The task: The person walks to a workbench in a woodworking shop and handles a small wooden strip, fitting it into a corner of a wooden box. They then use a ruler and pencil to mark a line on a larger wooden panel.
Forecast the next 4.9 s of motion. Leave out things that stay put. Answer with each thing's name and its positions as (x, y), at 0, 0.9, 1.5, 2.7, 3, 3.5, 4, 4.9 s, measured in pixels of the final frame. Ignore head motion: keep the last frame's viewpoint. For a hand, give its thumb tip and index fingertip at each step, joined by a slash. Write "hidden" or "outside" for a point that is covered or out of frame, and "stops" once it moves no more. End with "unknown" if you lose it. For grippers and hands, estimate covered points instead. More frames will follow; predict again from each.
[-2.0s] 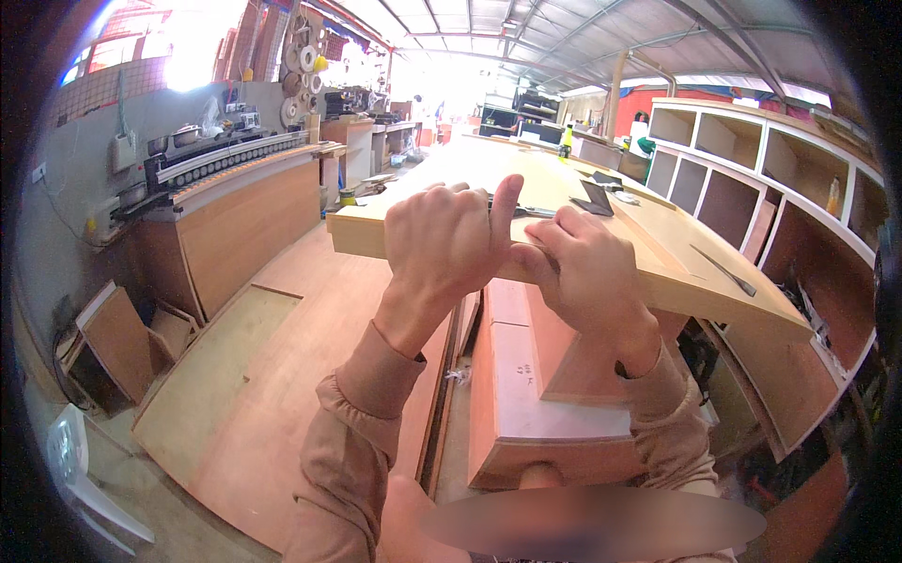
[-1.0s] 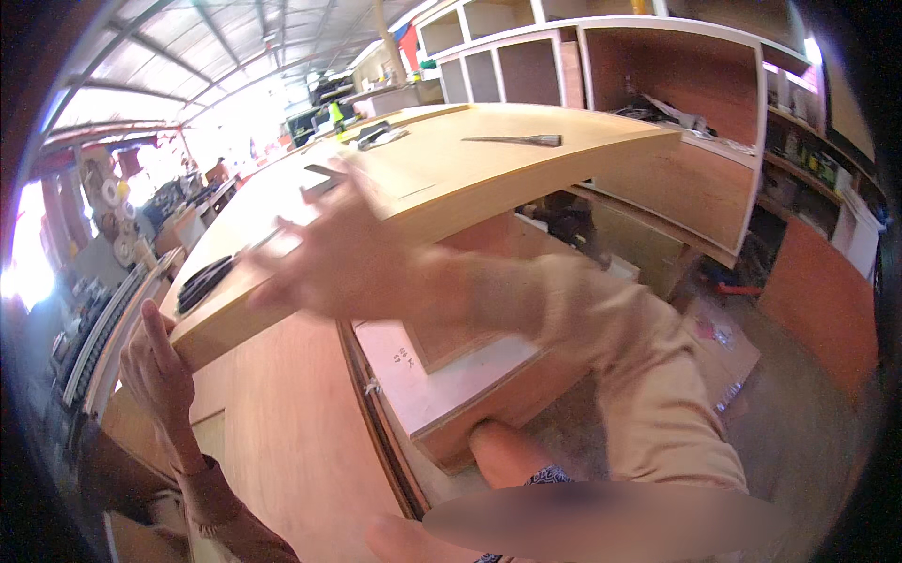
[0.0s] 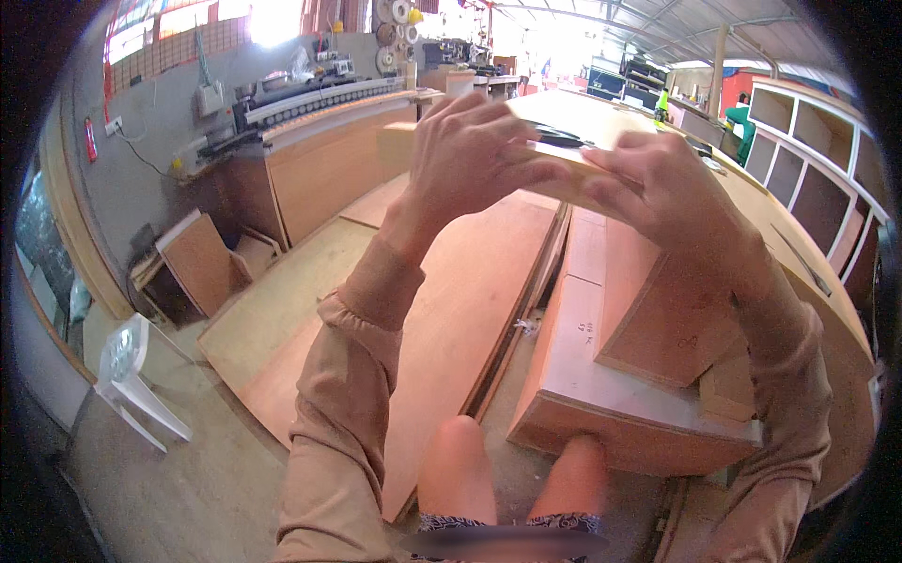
black-handled scissors: (560, 138) (560, 138) (560, 138) (576, 189) (591, 215) (600, 172) (282, 208) (418, 253)
left hand: (554, 176)/(522, 130) (384, 134)/(410, 114) (339, 158)/(354, 133) (390, 223)/(410, 199) (358, 192)/(407, 169) (362, 180)/(396, 193) (398, 176)/(407, 203) (409, 185)/(411, 188)
right hand: (595, 189)/(598, 164) (435, 154)/(469, 146) (407, 178)/(420, 176) (554, 187)/(590, 200) (552, 195)/(597, 238) (568, 166)/(555, 196) (299, 211)/(288, 220) (424, 246)/(391, 268)

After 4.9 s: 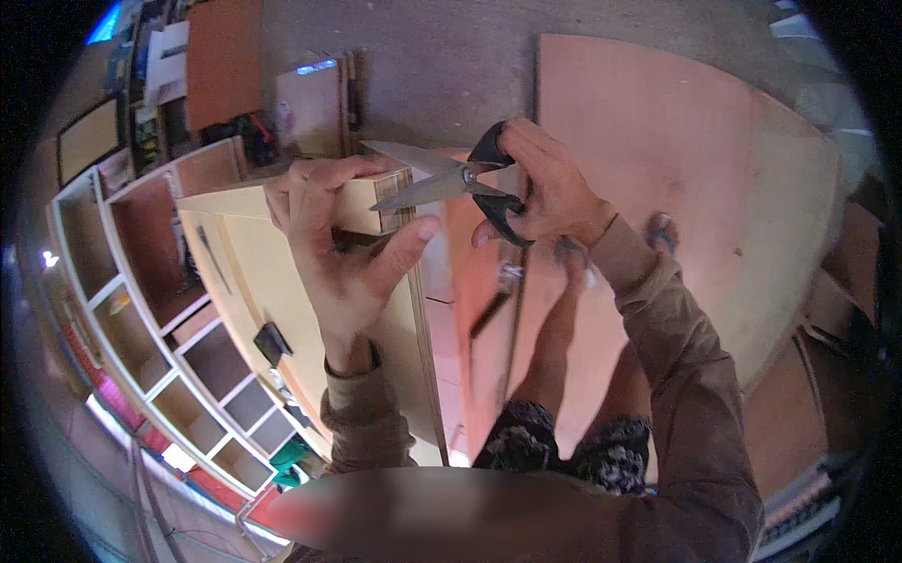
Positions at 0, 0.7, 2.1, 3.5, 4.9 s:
black-handled scissors: (465, 179) (407, 165) (546, 213) (302, 330) (298, 335)
folded dark sandpaper: (272, 342) (272, 342) (272, 342) (272, 342) (579, 254)
left hand: (433, 224)/(381, 178) (378, 192)/(345, 166) (381, 183)/(364, 174) (554, 111)/(515, 70) (428, 182)/(409, 144)
right hand: (487, 212)/(496, 152) (447, 183)/(452, 134) (531, 214)/(525, 238) (329, 299)/(306, 287) (563, 243)/(594, 186)

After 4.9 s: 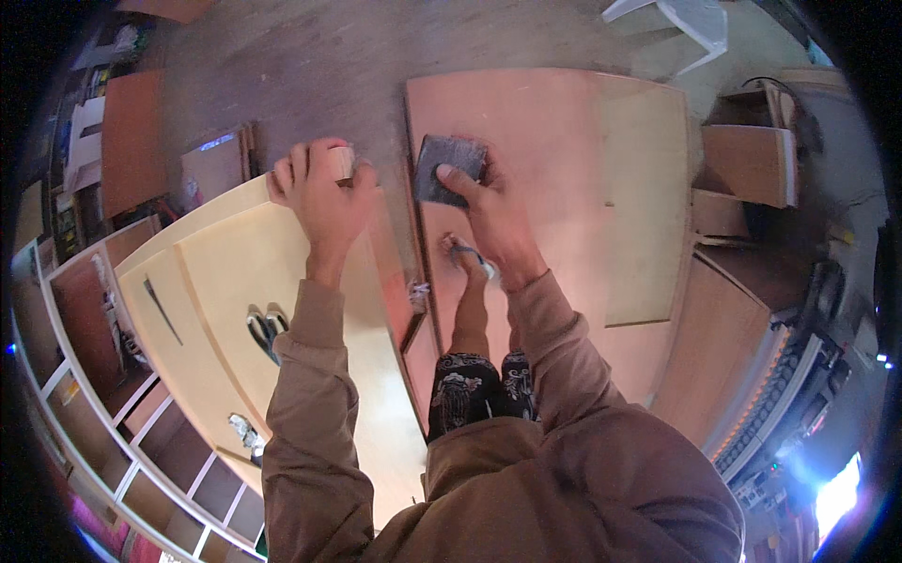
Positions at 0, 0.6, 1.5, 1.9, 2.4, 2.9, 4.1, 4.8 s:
folded dark sandpaper: (448, 169) (333, 155) (346, 176) (380, 169) (329, 162) (333, 169) (380, 190) hidden
left hand: (355, 168)/(342, 146) (320, 169)/(329, 154) (328, 180)/(330, 153) (327, 181)/(330, 156) (326, 182)/(325, 156) (321, 181)/(322, 157) (357, 181)/(341, 157) (408, 116)/(382, 101)
right hand: (439, 170)/(450, 144) (352, 113)/(333, 125) (348, 124)/(339, 126) (383, 124)/(366, 137) (342, 123)/(335, 134) (345, 124)/(336, 141) (375, 146)/(363, 161) (614, 160)/(621, 144)

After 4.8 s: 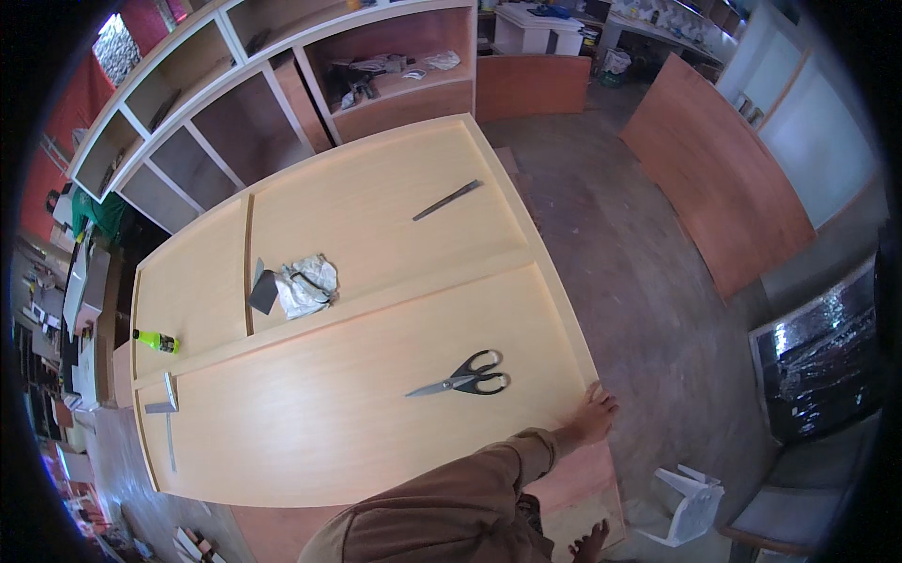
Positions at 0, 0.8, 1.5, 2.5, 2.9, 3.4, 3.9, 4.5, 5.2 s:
folded dark sandpaper: hidden hidden hidden (478, 443) (468, 418) hidden hidden (463, 420) (463, 420)
left hand: (607, 426)/(614, 409) (585, 419)/(585, 412) (586, 409)/(567, 402) (470, 440)/(468, 433) (504, 432)/(468, 417) (593, 425)/(562, 413) (593, 414)/(564, 406) (593, 408)/(565, 406) (584, 397)/(560, 386)
right hand: (596, 522)/(602, 521) (668, 455)/(660, 460) (655, 435)/(651, 437) (619, 413)/(616, 389) (606, 418)/(600, 403) (590, 426)/(575, 395) (588, 409)/(572, 391) (587, 394)/(572, 388) (576, 350)/(552, 361)

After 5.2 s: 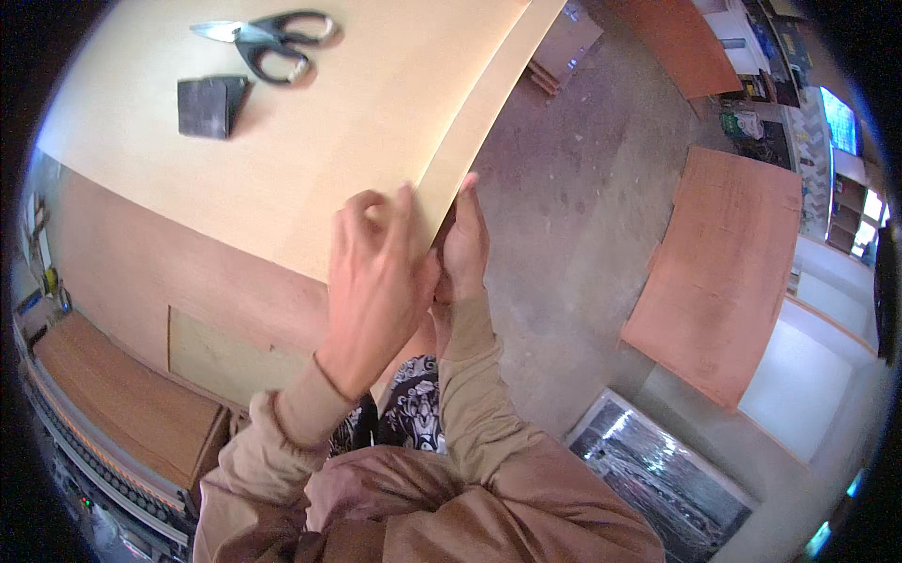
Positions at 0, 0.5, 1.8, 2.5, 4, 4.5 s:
left hand: (421, 253)/(400, 194) (456, 197)/(425, 190) (457, 225)/(422, 206) (464, 233)/(416, 230) outside outside
right hand: (480, 176)/(431, 163) (484, 161)/(446, 155) (578, 31)/(528, 29) (591, 4)/(548, 2) outside outside

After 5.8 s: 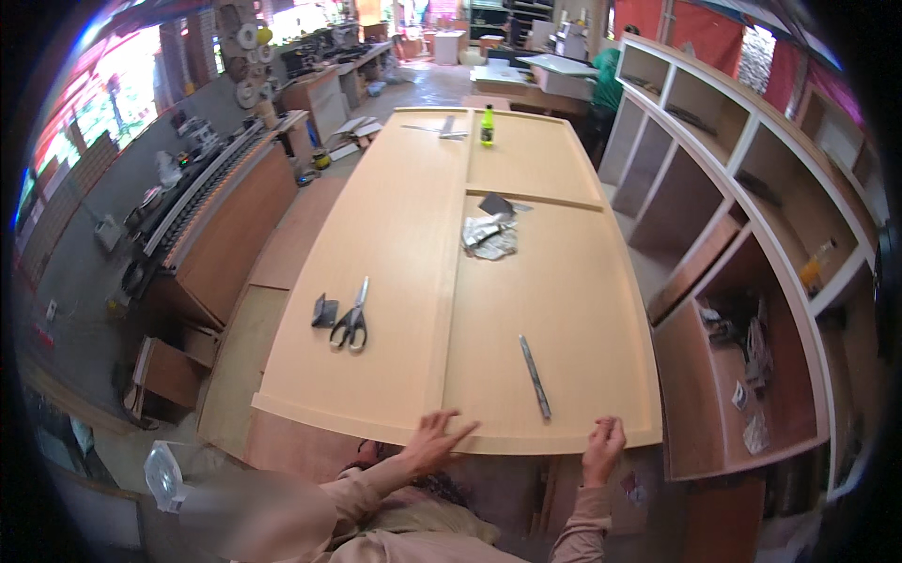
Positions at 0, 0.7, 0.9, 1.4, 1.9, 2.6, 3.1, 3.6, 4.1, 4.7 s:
metal try square: (448, 128) (448, 128) (448, 128) (448, 128) (448, 128) (448, 128) (461, 143) (398, 121) (221, 216) (187, 288)
left hand: (464, 456)/(479, 424) (303, 430)/(299, 408) (296, 429)/(300, 407) (265, 421)/(280, 409) (250, 302)/(258, 301) (267, 284)/(268, 289) (293, 198)/(294, 200) (352, 127)/(355, 124) (250, 218)/(256, 230) (223, 288)/(219, 303)
right hand: (604, 417)/(594, 425) (356, 416)/(363, 415) (353, 407)/(362, 409) (347, 413)/(354, 420) (370, 430)/(373, 437) (406, 180)/(408, 184) (481, 161)/(487, 167) (410, 161)/(422, 163) (214, 241)/(217, 241) (180, 313)/(183, 333)

